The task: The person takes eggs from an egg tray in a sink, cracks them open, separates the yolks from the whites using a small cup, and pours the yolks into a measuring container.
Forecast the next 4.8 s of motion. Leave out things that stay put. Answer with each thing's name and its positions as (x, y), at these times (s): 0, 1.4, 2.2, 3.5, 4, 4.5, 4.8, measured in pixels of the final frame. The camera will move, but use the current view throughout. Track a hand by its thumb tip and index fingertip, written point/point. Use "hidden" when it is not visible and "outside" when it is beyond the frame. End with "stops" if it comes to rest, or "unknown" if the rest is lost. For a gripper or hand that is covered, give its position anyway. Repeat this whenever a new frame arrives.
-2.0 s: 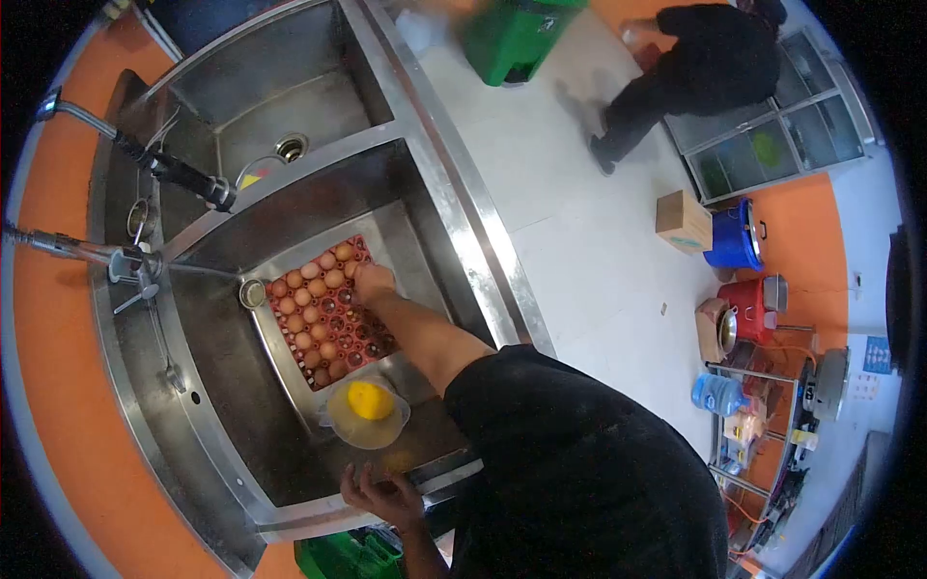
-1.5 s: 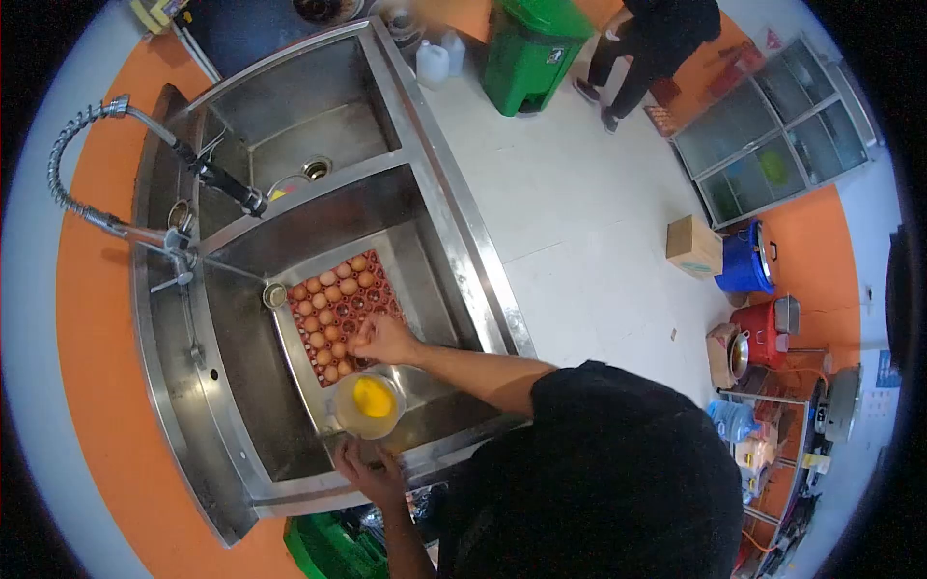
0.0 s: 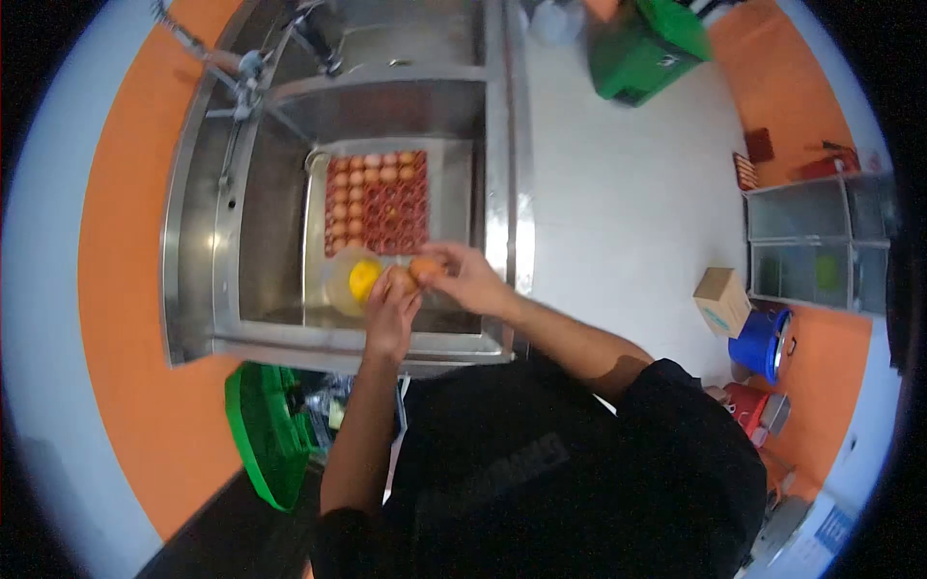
brown egg: (400, 282) (420, 282) (431, 271) (438, 267) stops
brown egg: (426, 268) (446, 255) (456, 241) hidden hidden hidden hidden
left hand: (393, 277)/(394, 265) (415, 256)/(424, 252) (416, 256)/(432, 244) (440, 276)/(433, 254) stops
right hand: (423, 277)/(423, 249) (449, 266)/(445, 242) (456, 248)/(460, 229) (444, 274)/(438, 252) (447, 277)/(438, 257) stops

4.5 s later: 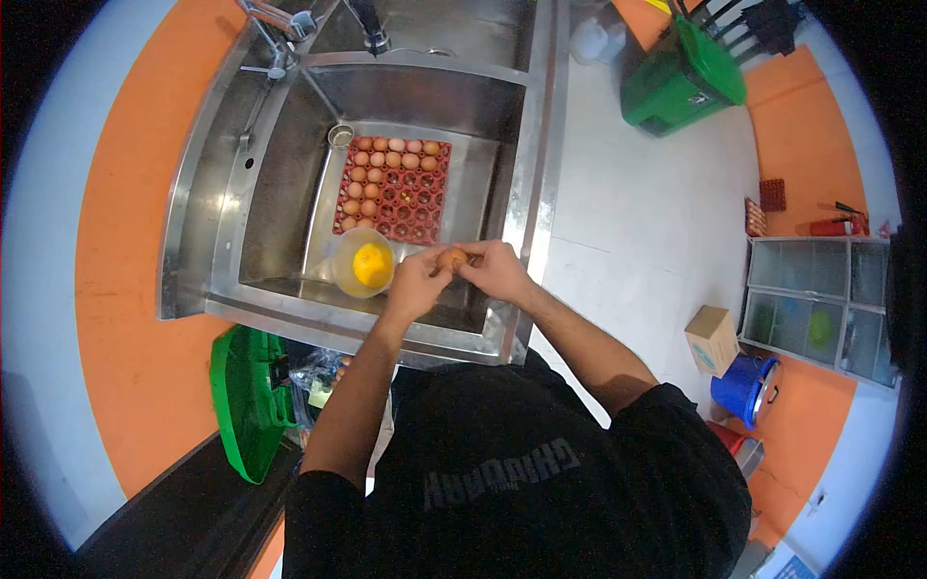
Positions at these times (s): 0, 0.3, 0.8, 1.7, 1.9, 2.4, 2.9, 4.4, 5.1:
brown egg: (450, 261) (454, 264) (454, 265) (363, 278) (304, 346) hidden hidden hidden hidden
brown egg: hidden hidden hidden hidden hidden (413, 204) (331, 272) (319, 277) (324, 278)
left hand: (450, 269)/(451, 248) (451, 275)/(451, 251) (448, 277)/(454, 248) (367, 289)/(359, 256) (299, 357)/(295, 325) (295, 367)/(275, 357) (344, 279)/(330, 252) (335, 280)/(313, 260) (338, 282)/(317, 261)
right hand: (459, 264)/(454, 246) (465, 268)/(458, 252) (474, 271)/(463, 257) (375, 284)/(363, 257) (356, 248)/(357, 242) (405, 223)/(400, 198) (392, 218)/(395, 217) (427, 260)/(440, 259) (438, 239)/(434, 236)

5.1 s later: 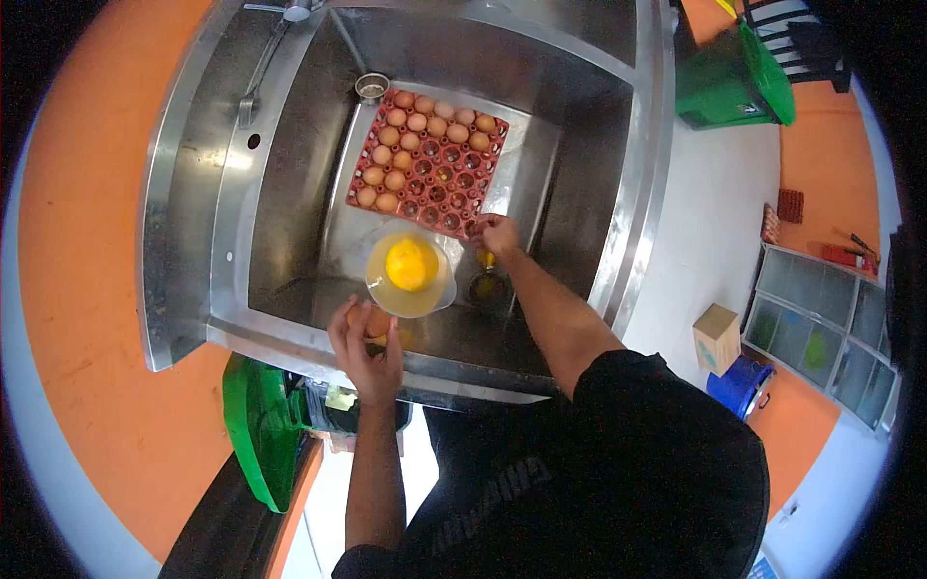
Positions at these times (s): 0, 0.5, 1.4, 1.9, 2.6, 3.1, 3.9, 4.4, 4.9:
brown egg: (375, 321) (374, 325) (361, 329) (361, 329) (355, 331) (334, 339) (328, 342) (329, 336) (331, 332)
small gray cup: (490, 291) (490, 291) (490, 291) (482, 284) (477, 243) (416, 249) (398, 268) (505, 193) (514, 198)
left hand: (392, 322)/(367, 303) (391, 324)/(366, 305) (381, 329)/(354, 311) (378, 326)/(349, 310) (372, 328)/(346, 311) (354, 335)/(322, 323) (345, 336)/(318, 323) (346, 332)/(322, 317) (350, 329)/(322, 314)
right hand: (480, 226)/(475, 221) (511, 168)/(516, 169) (409, 83)/(423, 67) (472, 275)/(482, 264) (489, 230)/(495, 215) (446, 262)/(440, 224) (420, 283)/(423, 251) (511, 200)/(510, 202) (496, 220)/(492, 221)

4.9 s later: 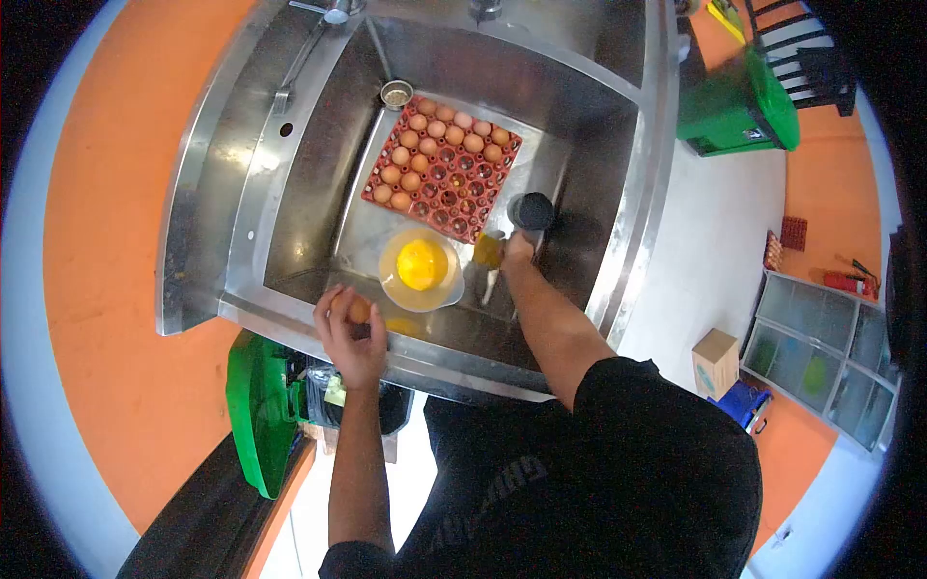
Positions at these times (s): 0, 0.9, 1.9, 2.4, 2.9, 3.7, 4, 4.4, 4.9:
brown egg: (356, 308) (356, 311) (357, 312) (359, 313) (357, 313) (359, 311) (359, 313) (360, 310) (406, 310)
brown egg: (492, 152) (492, 152) (492, 152) (492, 152) (491, 147) hidden hidden hidden (519, 241)
small gray cup: (532, 213) (532, 213) (532, 213) (532, 213) (532, 212) (533, 210) (513, 245) (499, 249) (509, 261)
left hand: (374, 308)/(350, 290) (369, 312)/(348, 292) (372, 312)/(351, 294) (372, 312)/(349, 293) (373, 314)/(351, 293) (374, 310)/(354, 292) (373, 310)/(354, 293) (374, 310)/(355, 293) (426, 307)/(411, 286)
right hand: (513, 232)/(509, 234) (500, 229)/(487, 228) (496, 228)/(487, 227) (492, 207)/(494, 206) (488, 159)/(491, 143) (522, 223)/(537, 208) (491, 259)/(503, 243) (488, 270)/(492, 250) (511, 245)/(513, 233)

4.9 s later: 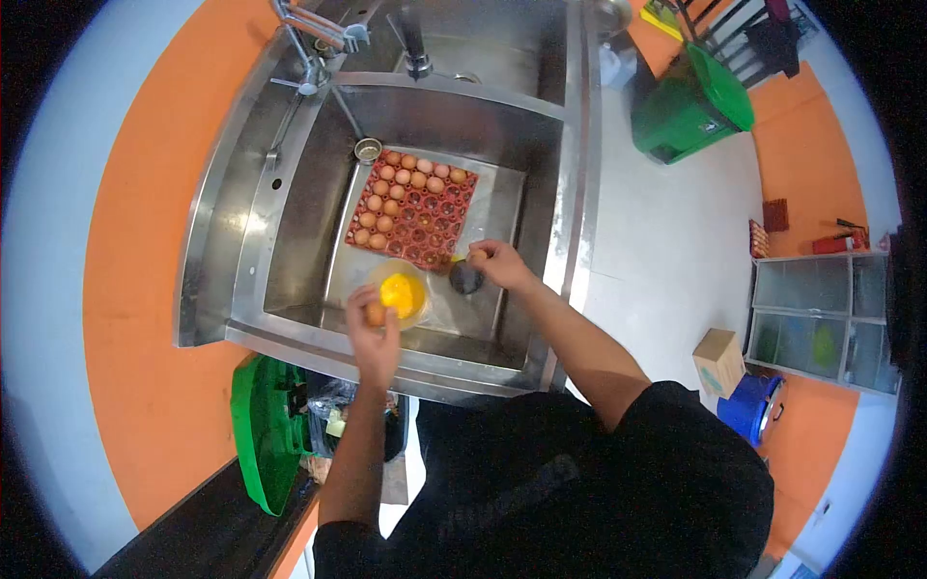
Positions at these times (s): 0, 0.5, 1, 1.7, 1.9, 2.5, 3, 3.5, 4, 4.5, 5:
brown egg: (375, 313) (451, 273) (455, 259) (459, 265) (456, 277) (469, 264) (467, 262) (466, 258) (384, 337) hidden hidden
brown egg: (477, 258) (484, 253) (474, 252) (490, 244) (479, 252) hidden hidden hidden hidden hidden hidden
left hand: (391, 310)/(377, 292) (452, 269)/(447, 255) (453, 260)/(451, 247) (451, 256)/(455, 248) (459, 257)/(460, 255) (469, 272)/(461, 256) (467, 262)/(462, 257) (466, 270)/(459, 238) (394, 361)/(371, 329) (367, 460)/(349, 445) (391, 494)/(400, 504)
right hand: (468, 261)/(471, 252) (486, 262)/(488, 238) (484, 254)/(485, 230) (492, 249)/(483, 229) (484, 259)/(478, 235) (476, 272)/(467, 255) (476, 266)/(465, 253) (477, 259)/(465, 238) (384, 360)/(375, 338) (435, 214)/(440, 206) (480, 277)/(489, 271)

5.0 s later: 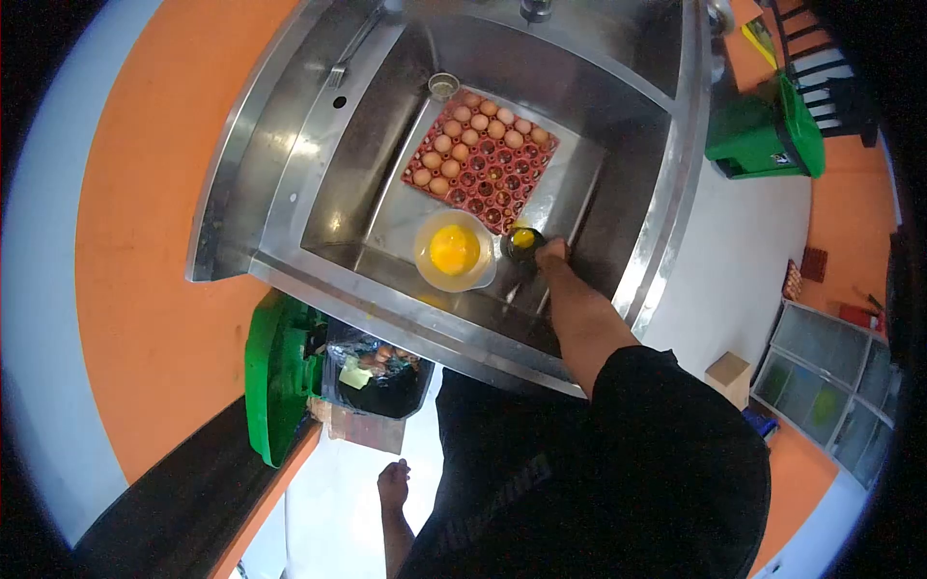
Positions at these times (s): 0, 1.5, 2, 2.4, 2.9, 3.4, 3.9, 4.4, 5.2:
small gray cup: (521, 245) (465, 224) (494, 198) (557, 218) (565, 218) stops
left hand: (400, 460)/(406, 470) (387, 438)/(394, 447) (383, 437)/(392, 446) (380, 447)/(388, 453) (376, 455)/(387, 465) (375, 450)/(385, 462) (375, 448)/(385, 460) (377, 444)/(386, 456) (374, 449)/(374, 444)
right hand: (538, 247)/(548, 243) (490, 239)/(487, 201) (516, 198)/(513, 194) (557, 218)/(553, 220) (541, 240)/(527, 238) (529, 211)/(510, 205) (528, 208)/(512, 203) (531, 216)/(522, 215) (518, 146)/(526, 132)

